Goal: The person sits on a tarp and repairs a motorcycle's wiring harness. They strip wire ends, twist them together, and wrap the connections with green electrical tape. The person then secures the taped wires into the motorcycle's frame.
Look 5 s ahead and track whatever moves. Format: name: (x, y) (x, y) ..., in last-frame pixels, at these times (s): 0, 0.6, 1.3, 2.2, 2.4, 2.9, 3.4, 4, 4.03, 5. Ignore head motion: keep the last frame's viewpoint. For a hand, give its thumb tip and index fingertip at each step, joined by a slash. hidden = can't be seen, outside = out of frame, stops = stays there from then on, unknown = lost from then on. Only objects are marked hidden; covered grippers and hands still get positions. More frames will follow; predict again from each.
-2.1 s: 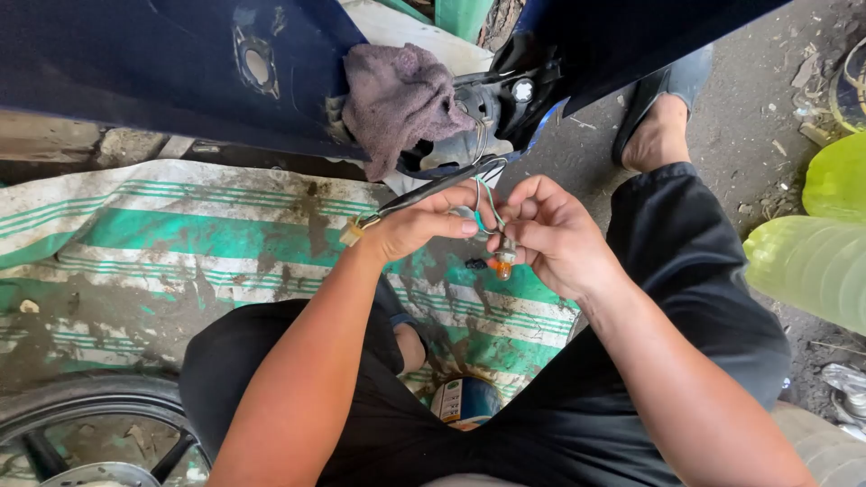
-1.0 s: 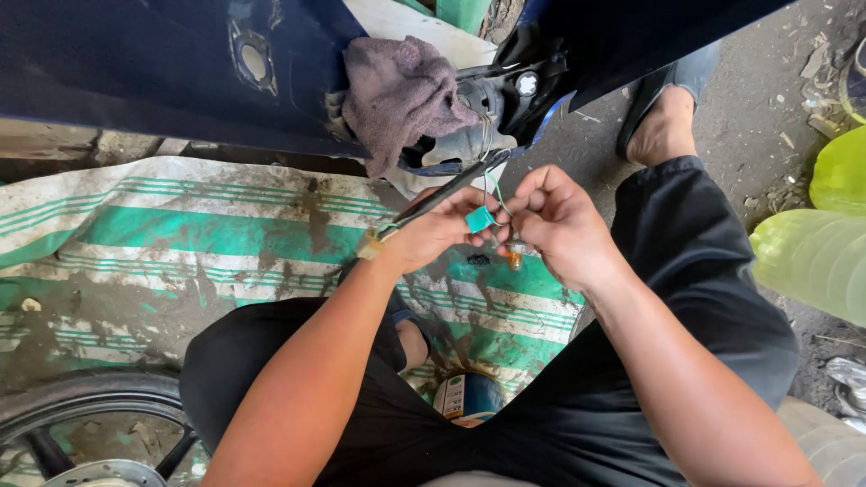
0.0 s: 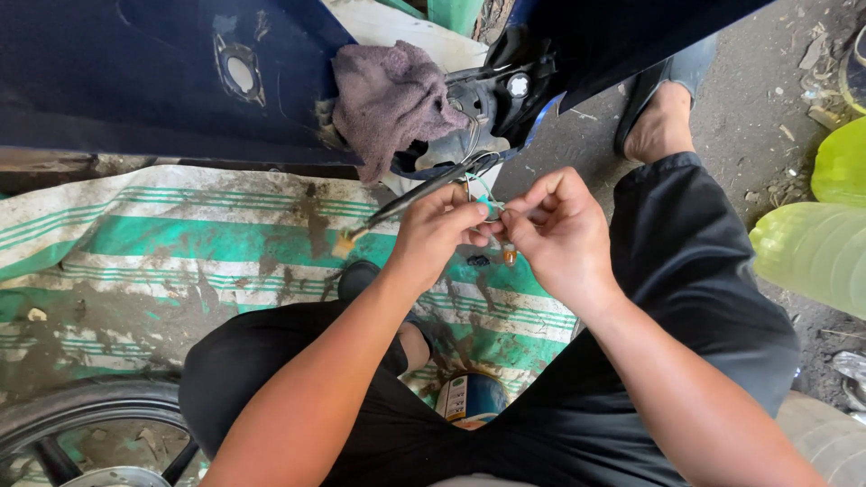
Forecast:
wiring harness with amber bulbs: (480, 191) (479, 192) (485, 189) (461, 192) (476, 190) (477, 189) (474, 187) (465, 186) (467, 182) (458, 173)
roll of green electrical tape: hidden hidden hidden hidden hidden hidden (292, 118) (292, 118) (292, 118) (363, 256)
left hand: (487, 208)/(473, 221) (486, 214)/(485, 192) (461, 226)/(486, 192) (465, 213)/(464, 200) (471, 201)/(471, 189) (475, 203)/(471, 193) (477, 201)/(477, 184) (352, 177)/(337, 169) (335, 166)/(320, 150) (364, 253)/(354, 255)
right hand: (509, 215)/(528, 200) (507, 217)/(526, 200) (507, 211)/(528, 194) (484, 223)/(505, 212) (499, 212)/(521, 201) (497, 216)/(516, 203) (492, 213)/(510, 202) (494, 217)/(501, 198) (492, 215)/(501, 195) (458, 261)/(467, 211)

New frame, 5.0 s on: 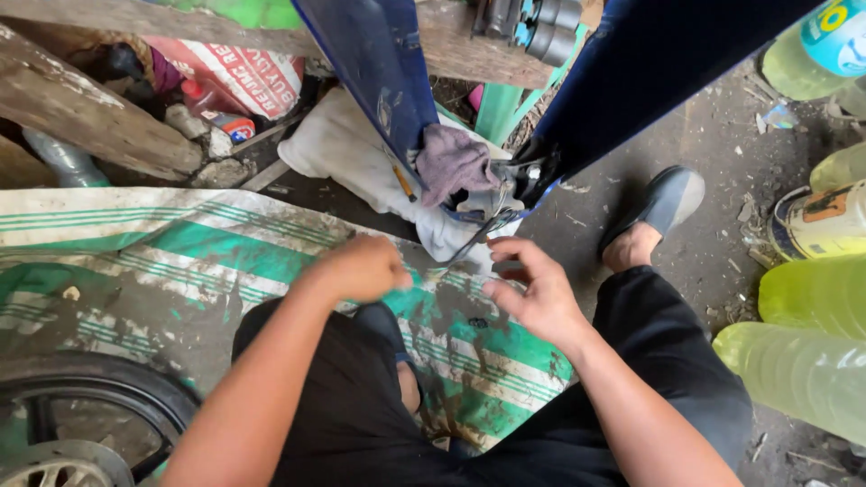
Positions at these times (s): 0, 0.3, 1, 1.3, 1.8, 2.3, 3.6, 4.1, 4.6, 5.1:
roll of green electrical tape: (403, 280) (483, 329) (499, 278) (513, 264) (508, 277) (505, 270) (495, 290) (434, 307) (379, 322) (360, 157)
strip of green tape: hidden hidden hidden hidden hidden hidden hidden hidden (374, 216) (405, 203)
left hand: (403, 279)/(391, 285) (468, 337)/(470, 331) (501, 292)/(496, 241) (492, 257)/(491, 235) (488, 270)/(487, 245) (477, 264)/(479, 236) (501, 244)/(488, 245) (469, 252)/(452, 247) (347, 173)/(356, 175) (389, 194)/(381, 165)
right hand: (481, 287)/(491, 250) (502, 327)/(485, 290) (507, 287)/(526, 243) (491, 293)/(508, 243) (490, 296)/(498, 260) (501, 281)/(493, 249) (472, 296)/(471, 294) (449, 298)/(444, 309) (383, 340)/(388, 332) (352, 187)/(354, 147)

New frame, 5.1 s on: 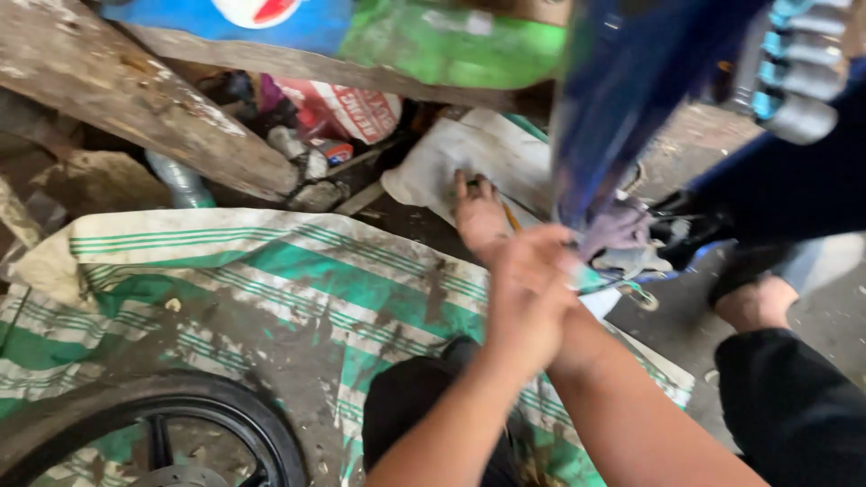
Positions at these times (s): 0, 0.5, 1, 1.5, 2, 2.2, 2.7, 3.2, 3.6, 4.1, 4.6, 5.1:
wiring harness with amber bulbs: (618, 285) (618, 285) (618, 285) (618, 285) (618, 285) (618, 285) (618, 285) (618, 295) (644, 300) (641, 308) (649, 319) (648, 325)
roll of green electrical tape: (475, 187) (499, 201) (499, 201) (499, 201) (499, 201) (499, 201) (499, 201) (499, 201) (499, 201) (499, 201) hidden hidden
strip of green tape: (587, 277) (592, 274) (707, 356) (717, 330) (726, 307) (724, 301) (712, 288) (671, 329) (744, 337) (696, 326) (710, 333) (678, 337)
left hand: (571, 266)/(559, 229) (579, 256)/(579, 232) (710, 335)/(722, 305) (742, 304)/(744, 266) (740, 284)/(703, 252) (742, 256)/(687, 234) (625, 305)/(629, 298) (622, 313)/(607, 293) (638, 330)/(631, 297) (638, 350)/(637, 317) (652, 349)/(648, 331) (642, 322)/(646, 316)
right hand: (452, 213)/(462, 172) (473, 295)/(484, 271) (715, 382)/(703, 348) (738, 327)/(732, 317) (769, 329)/(757, 333) (765, 330)/(752, 329) (727, 294)/(722, 292) (671, 335)/(674, 329) (758, 348)/(742, 333) (716, 323)/(709, 334) (730, 336)/(724, 345) (699, 337)/(692, 346)

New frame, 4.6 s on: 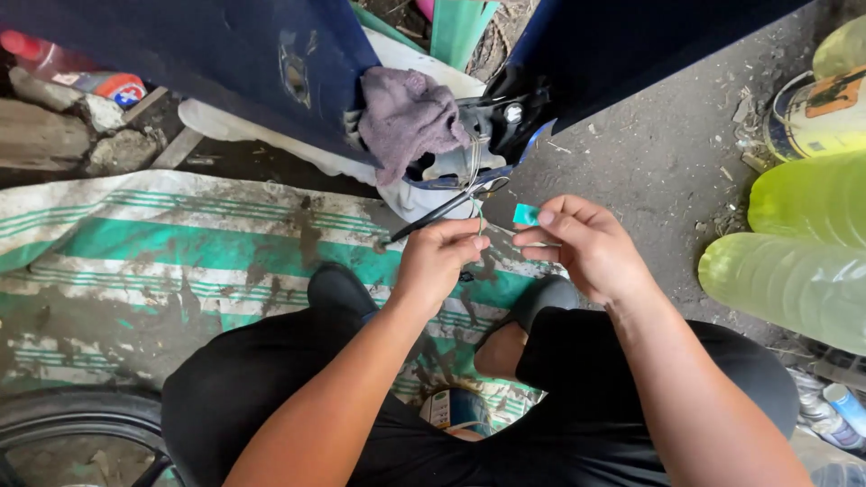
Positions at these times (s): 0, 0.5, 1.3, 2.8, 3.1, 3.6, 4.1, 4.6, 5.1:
strip of green tape: (526, 215) (501, 226) (487, 228) (482, 226) (482, 227) (485, 227) (484, 228) (483, 229) (487, 223)
left hand: (485, 243)/(483, 224) (463, 220)/(476, 210) (476, 223)/(484, 218) (466, 229)/(461, 228) (468, 236)/(467, 233) (478, 239)/(481, 229) (474, 230)/(475, 222) (477, 237)/(473, 242) (482, 229)/(477, 224)
right hand: (543, 214)/(540, 224) (518, 221)/(515, 232) (500, 226)/(497, 235) (475, 248)/(477, 240) (477, 248)/(478, 241) (480, 266)/(484, 259) (496, 241)/(491, 240) stops

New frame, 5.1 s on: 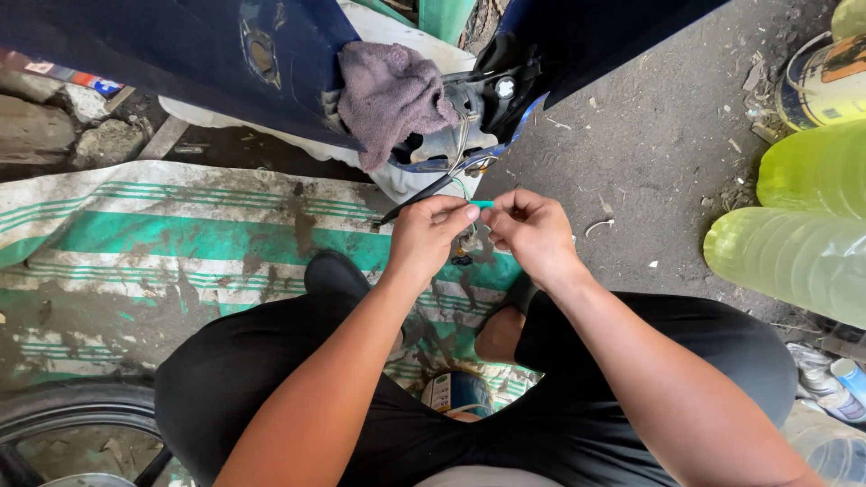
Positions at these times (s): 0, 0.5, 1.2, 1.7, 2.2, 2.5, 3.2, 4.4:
strip of green tape: (482, 204) (476, 205) (471, 207) (467, 208) (463, 209) (468, 206) (471, 207) (480, 205)
left hand: (476, 210)/(471, 206) (469, 213)/(463, 204) (464, 210)/(451, 205) (450, 213)/(448, 207) (452, 213)/(458, 204) (460, 210)/(463, 197) (456, 212)/(463, 204) (453, 206)/(461, 192)
right hand: (489, 217)/(488, 217) (498, 208)/(491, 212) (462, 242)/(471, 224) (464, 247)/(474, 228) (467, 227)/(469, 237) (460, 226)/(463, 230) (469, 224)/(469, 233) (473, 219)/(470, 222)

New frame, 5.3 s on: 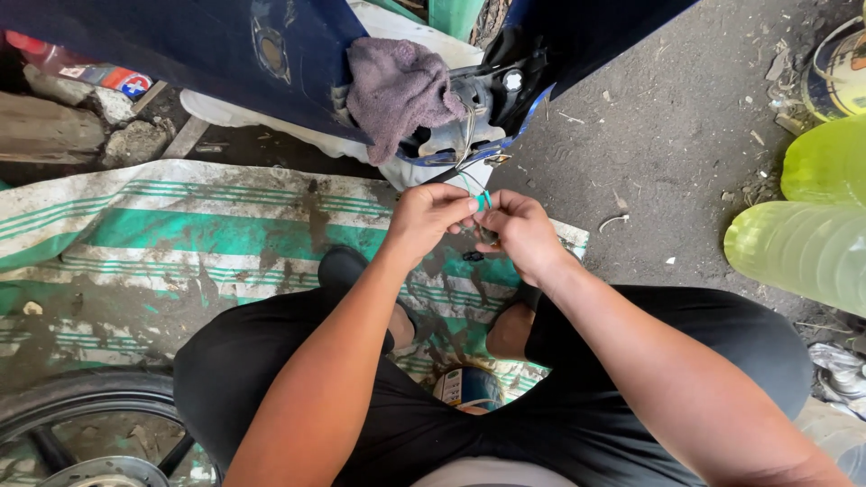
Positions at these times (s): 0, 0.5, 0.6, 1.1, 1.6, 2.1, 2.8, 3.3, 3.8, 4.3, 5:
strip of green tape: (478, 204) (466, 214) (463, 216) (464, 202) (472, 206) (467, 205) (462, 204) hidden hidden hidden hidden
strip of green tape: (487, 200) (480, 204) (483, 202) (487, 199) (488, 200) (475, 203) (479, 198) (471, 192) (463, 187) (458, 190) (452, 193)
left hand: (479, 205)/(473, 198) (465, 208)/(467, 187) (469, 203)/(471, 187) (458, 203)/(463, 185) (469, 206)/(463, 186) (462, 205)/(453, 190) (448, 172)/(467, 186) (479, 198)/(473, 196) (470, 200)/(459, 184) (466, 193)/(464, 190) (457, 209)/(461, 177)
right hand: (477, 213)/(474, 216) (464, 229)/(466, 228) (462, 227)/(466, 227) (469, 222)/(473, 222) (472, 224)/(475, 224) (460, 227)/(468, 229) (466, 220)/(466, 218) (467, 216)/(462, 218) (467, 206)/(459, 215) (464, 209)/(461, 201) (461, 197)/(458, 192)

